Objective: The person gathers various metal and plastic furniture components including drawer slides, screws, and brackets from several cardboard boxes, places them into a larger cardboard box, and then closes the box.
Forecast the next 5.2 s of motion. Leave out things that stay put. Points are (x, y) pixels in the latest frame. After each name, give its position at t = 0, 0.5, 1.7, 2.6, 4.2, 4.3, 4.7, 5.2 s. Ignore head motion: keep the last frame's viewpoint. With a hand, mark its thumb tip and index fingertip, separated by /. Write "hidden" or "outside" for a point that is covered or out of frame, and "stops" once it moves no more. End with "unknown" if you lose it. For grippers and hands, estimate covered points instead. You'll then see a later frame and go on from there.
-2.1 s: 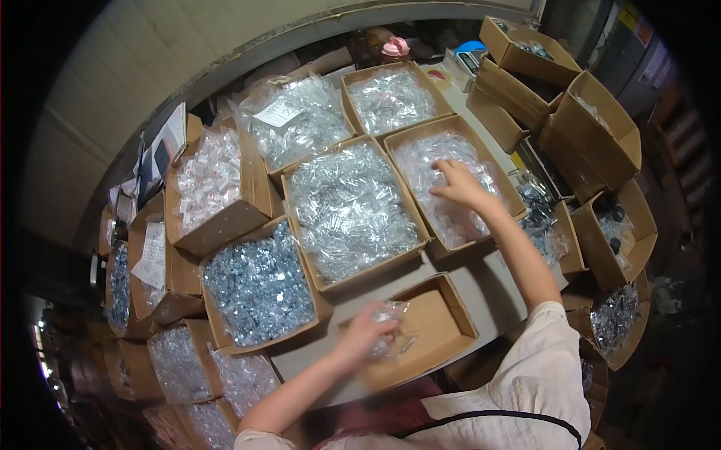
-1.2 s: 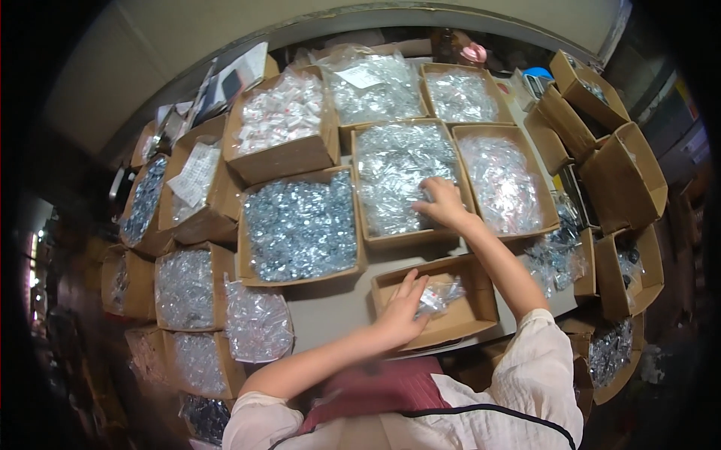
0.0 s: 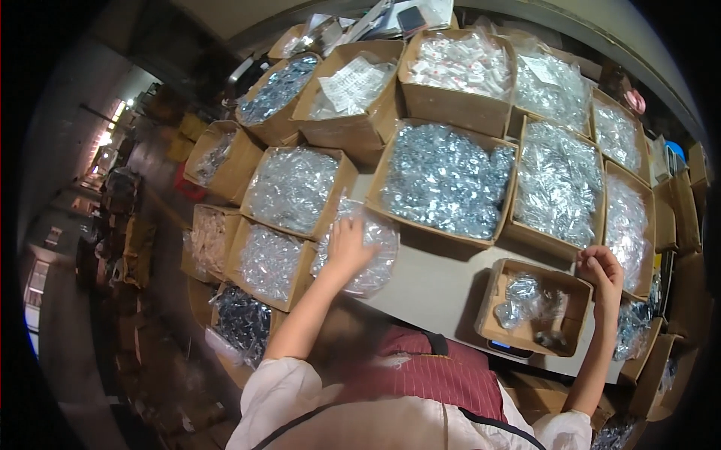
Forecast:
small bags of silver hardware: hidden hidden (323, 244) (321, 225) (382, 226) (420, 237) (500, 274) (551, 337)
small bag of wooden dowels: hidden hidden hidden (219, 241) hidden hidden (193, 179) (393, 275)
small bag of metal brackets: hidden hidden hidden hidden (214, 157) (219, 150) (198, 158) (426, 281)
left hand: (374, 235)/(368, 223) (342, 228)/(346, 228) (254, 230)/(264, 229) (224, 241)/(220, 236) (224, 167)/(220, 163) (221, 164)/(221, 162) (184, 144)/(187, 151) (443, 224)/(426, 232)
right hand: (592, 258)/(588, 254) (460, 251)/(456, 245) (293, 230)/(295, 232) (295, 212)/(299, 215) (363, 219)/(362, 213) (397, 227)/(396, 214) (497, 257)/(491, 242) (570, 311)/(580, 285)

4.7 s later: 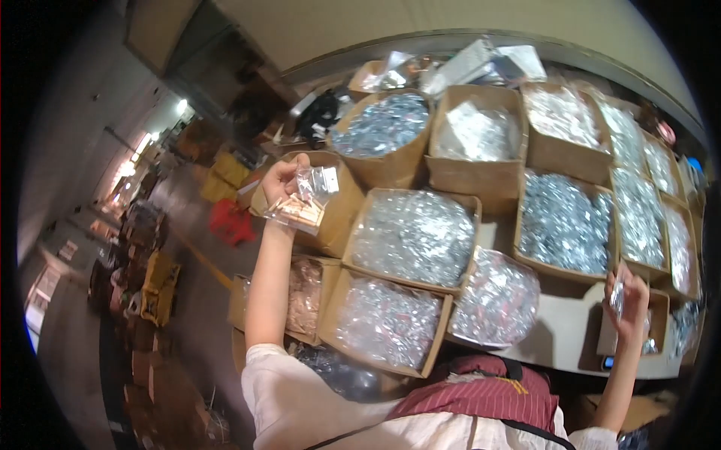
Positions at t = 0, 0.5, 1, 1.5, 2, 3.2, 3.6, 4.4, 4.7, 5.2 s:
small bags of silver hardware: (616, 297) (649, 339) (649, 339) (649, 339) hidden hidden hidden hidden hidden hidden
small bag of wooden dowels: (297, 211) (602, 306) (626, 316) stops
small bag of metal brackets: (319, 182) (633, 296) (635, 327) (635, 327) hidden hidden hidden hidden hidden hidden
bags of black plastic parts: hidden hidden hidden hidden hidden (327, 412) (309, 400) outside outside outside
bag of dark plastic fittings: hidden hidden hidden hidden hidden hidden hidden (252, 382) outside outside
left hand: (292, 162)/(297, 172) (636, 252)/(624, 261) (623, 314)/(642, 310) (514, 388)/(522, 387) (448, 432)/(451, 428) (344, 408)/(332, 395) (260, 368)/(261, 364) (242, 389)/(258, 381) outside outside
right hand: (627, 280)/(620, 269) (668, 308)/(670, 288) unknown

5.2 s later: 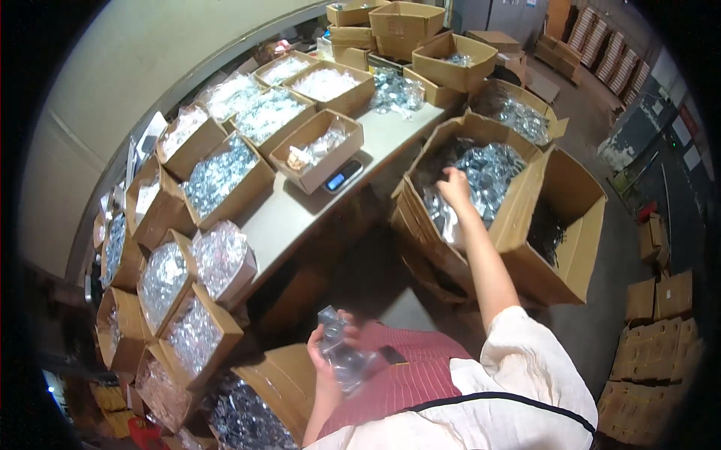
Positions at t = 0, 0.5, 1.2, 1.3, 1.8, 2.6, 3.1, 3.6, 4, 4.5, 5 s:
bags of black plastic parts: (344, 351) (313, 198) (388, 134) (392, 131) (368, 116) (312, 140) (314, 154) stops
clear bag of metal hinges: hidden hidden hidden (524, 125) (480, 87) (326, 120) hidden hidden hidden hidden hidden
left hand: (317, 326)/(338, 313) (304, 178)/(324, 177) (366, 111)/(402, 126) (376, 107)/(413, 128) (339, 101)/(375, 103) (316, 155)/(313, 141) (441, 156)/(456, 145) (504, 234)/(515, 234) (492, 173)/(489, 163) (591, 200)/(587, 199) (532, 203)/(529, 185)
right hand: (440, 182)/(444, 172) (464, 170)/(476, 174) (475, 91)/(474, 91) (513, 130)/(515, 127) (483, 76)/(483, 77) (346, 111)/(343, 109) (609, 183)/(605, 183) (568, 294)/(566, 293) (481, 316)/(487, 309) (478, 307)/(477, 309) (492, 311)/(492, 310)

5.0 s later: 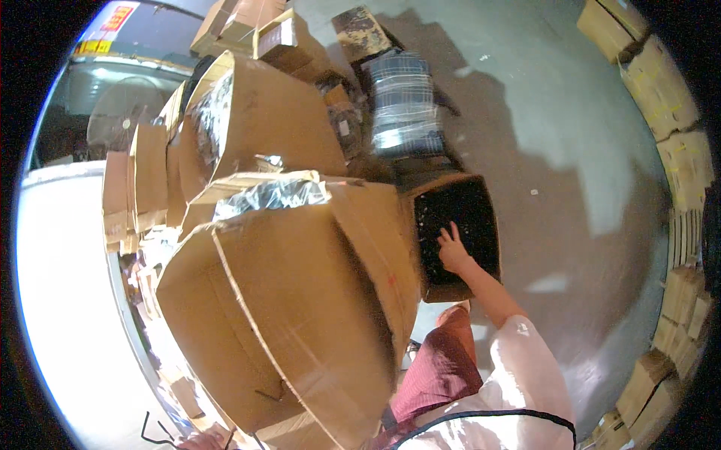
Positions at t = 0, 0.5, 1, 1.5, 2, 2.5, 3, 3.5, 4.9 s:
small cardboard tray box: (200, 355) (200, 355) (200, 355) (200, 355) (200, 355) (200, 355) (200, 355) (207, 351) (143, 290)
black bent metal rods: (163, 433) outside (234, 431) (255, 431) (228, 432) (178, 396) (199, 352) (199, 352) hidden
black wavy metal hooks: hidden (461, 213) (465, 205) (267, 428) (233, 429) (183, 394) (200, 343) (200, 343) hidden
left hand: (199, 446)/(185, 435) outside (227, 444)/(224, 436) (227, 432)/(234, 413) (213, 428)/(216, 425) (171, 396)/(172, 393) (186, 371)/(179, 361) (229, 377)/(235, 375) (241, 363)/(245, 360)
right hand: (449, 262)/(451, 257) (447, 245)/(454, 239) (500, 283)/(485, 275) outside/(252, 446) (234, 337)/(226, 337) (236, 344)/(234, 331) (195, 312)/(202, 309) (197, 332)/(210, 317) (210, 317)/(217, 306)

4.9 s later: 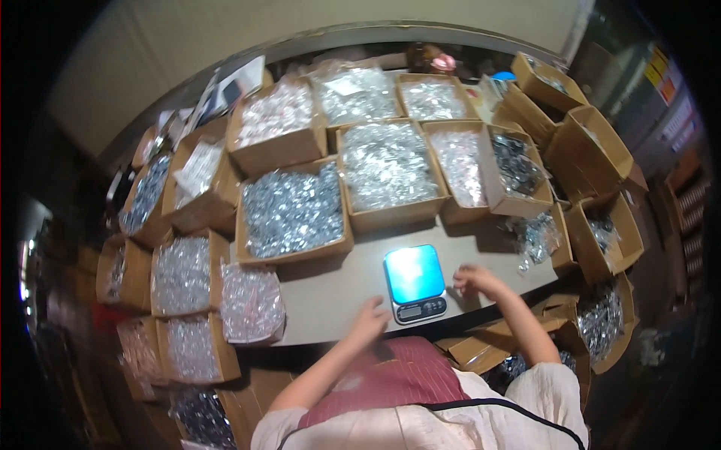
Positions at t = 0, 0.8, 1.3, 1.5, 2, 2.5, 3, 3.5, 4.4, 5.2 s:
white drawer slides: hidden hidden hidden hidden hidden hidden hidden (602, 314) (593, 327) (646, 297)
left hand: (389, 313)/(378, 300) (380, 261)/(380, 241) (361, 421)/(364, 417) (361, 429)/(365, 422) outside outside (605, 402)/(605, 399) (608, 307)/(603, 308) (600, 322)/(597, 332) (642, 290)/(638, 296)
right hand: (456, 275)/(456, 270) (428, 216)/(425, 203) (393, 433)/(394, 429) outside outside outside outside (639, 366)/(642, 362) (634, 218)/(634, 211) (581, 161)/(578, 157)

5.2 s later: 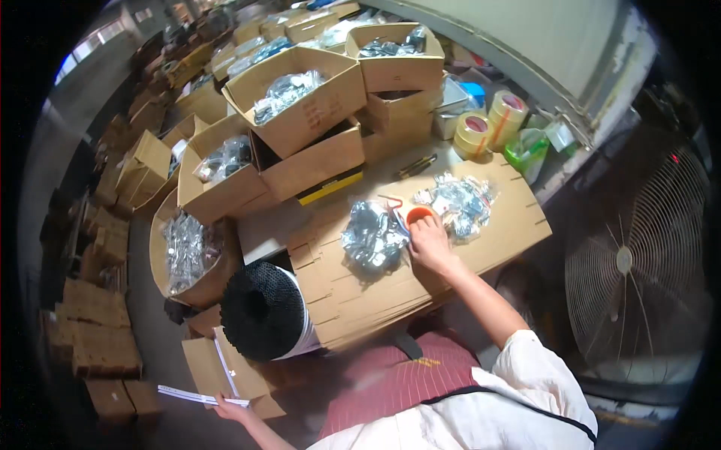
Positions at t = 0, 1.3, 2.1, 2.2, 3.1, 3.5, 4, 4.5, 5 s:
white drawer slides: (203, 397) (347, 208) (398, 224) (396, 219) (370, 218) (376, 227) stops
orange tape dispenser: (417, 219) (465, 115) stops
bagged mixed hardware pile: (460, 205) (441, 218) (448, 248) stops
left hand: (215, 393)/(214, 390) (343, 257)/(338, 239) (356, 263)/(369, 251) (351, 250)/(362, 239) (256, 293)/(248, 279) (273, 305)/(262, 306) (259, 308)/(256, 307) (257, 301)/(265, 309) (263, 315)/(263, 310)
right hand: (415, 243)/(414, 230) (424, 207)/(415, 190) (453, 206)/(451, 190) (444, 229)/(438, 210) (408, 216)/(395, 207) (413, 221)/(401, 213) stops

